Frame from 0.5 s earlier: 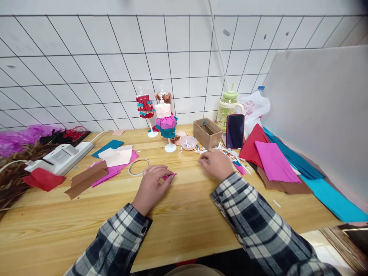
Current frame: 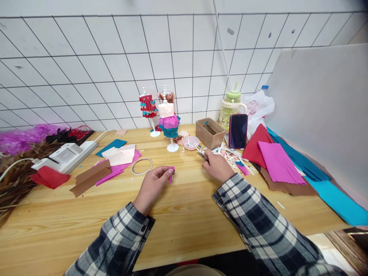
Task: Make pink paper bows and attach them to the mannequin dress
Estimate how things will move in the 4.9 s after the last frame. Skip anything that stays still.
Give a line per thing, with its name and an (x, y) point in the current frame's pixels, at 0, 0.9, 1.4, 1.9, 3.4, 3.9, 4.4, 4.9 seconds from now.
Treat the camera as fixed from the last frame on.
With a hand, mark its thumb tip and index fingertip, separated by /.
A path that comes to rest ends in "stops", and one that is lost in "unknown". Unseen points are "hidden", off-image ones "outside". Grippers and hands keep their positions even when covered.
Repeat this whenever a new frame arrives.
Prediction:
black thread snips: (202, 155) (180, 174) (179, 175) (179, 176) (186, 175) (188, 173) (187, 175) (181, 172)
left hand: (174, 169)/(175, 174) (178, 175)/(178, 175) (178, 175)/(178, 176) (177, 174)/(178, 176) (177, 176)/(179, 177) (178, 175)/(178, 176) (179, 178)/(181, 179) (172, 167)/(170, 168)
right hand: (206, 162)/(204, 160) (182, 174)/(181, 180) (179, 175)/(182, 182) (179, 174)/(181, 183) (181, 176)/(184, 180) (179, 176)/(178, 175) (182, 176)/(180, 178) (181, 175)/(182, 180)

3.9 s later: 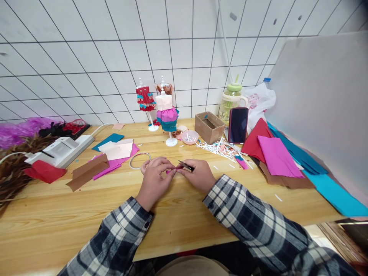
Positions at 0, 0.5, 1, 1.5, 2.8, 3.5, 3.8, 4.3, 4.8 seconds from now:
pink paper bow: (170, 171) (174, 173) (168, 161) (176, 166) (175, 166) (176, 168) (178, 168) (177, 165) (176, 166)
black thread snips: (186, 166) (186, 169) (179, 165) hidden (192, 161) (208, 162) stops
left hand: (176, 169)/(176, 170) (178, 172)/(179, 173) (170, 161)/(168, 162) (177, 166)/(176, 166) (178, 167)/(176, 160) (177, 167)/(174, 165) (178, 168)/(177, 166) (180, 171)/(180, 169) (181, 171)/(180, 168)
right hand: (178, 170)/(177, 169) (181, 170)/(178, 172) (180, 169)/(181, 174) (178, 171)/(179, 175) (191, 163)/(190, 155) (182, 169)/(181, 169) (181, 168)/(181, 168) (180, 168)/(179, 164) (182, 171)/(182, 171)

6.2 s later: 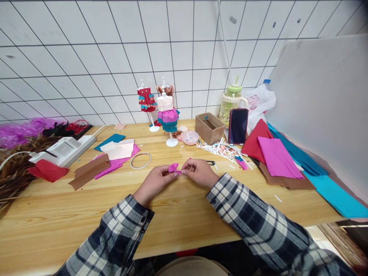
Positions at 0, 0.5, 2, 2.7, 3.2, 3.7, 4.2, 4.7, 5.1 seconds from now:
right hand: (182, 172)/(182, 172) (181, 171)/(180, 170) (182, 173)/(181, 159) (179, 174)/(181, 157) (181, 177)/(180, 158) (181, 171)/(182, 172) (180, 167)/(181, 170) (183, 170)/(183, 171) (178, 172)/(180, 171)

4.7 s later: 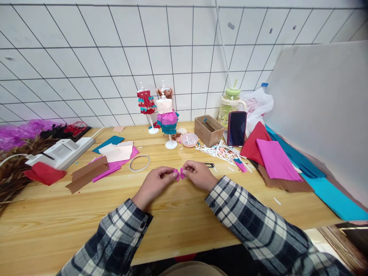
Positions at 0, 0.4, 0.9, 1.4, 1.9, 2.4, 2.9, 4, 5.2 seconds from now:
left hand: (179, 174)/(178, 173) (178, 172)/(176, 176) (177, 170)/(176, 175) (177, 171)/(176, 176) (177, 171)/(177, 175) (177, 171)/(175, 173) (174, 178)/(178, 177) (177, 175)/(176, 175) (127, 165)/(128, 164)
right hand: (183, 172)/(183, 173) (178, 174)/(179, 173) (181, 176)/(181, 160) (183, 174)/(178, 160) (181, 172)/(180, 170) (187, 171)/(182, 157) (180, 171)/(180, 173) (221, 150)/(219, 149) (228, 148)/(226, 147)

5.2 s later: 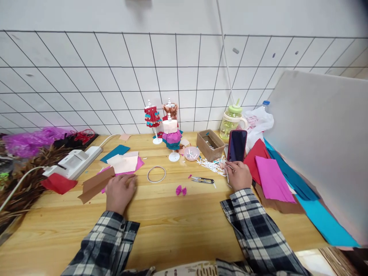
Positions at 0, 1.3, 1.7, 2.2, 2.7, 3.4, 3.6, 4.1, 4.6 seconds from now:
left hand: (135, 179)/(135, 177) (179, 189)/(180, 189) (177, 190)/(178, 191) (182, 196)/(183, 195) (181, 195)/(182, 195) (180, 189)/(180, 189) (178, 188)/(176, 189) (183, 189)/(181, 185) (184, 190)/(183, 187)
right hand: (228, 166)/(226, 163) (184, 189)/(182, 188) (188, 190)/(184, 188) (183, 197)/(180, 189) (184, 195)/(183, 194) (189, 186)/(188, 186) (188, 187)/(187, 187) (182, 191)/(182, 191) (183, 190)/(182, 191)

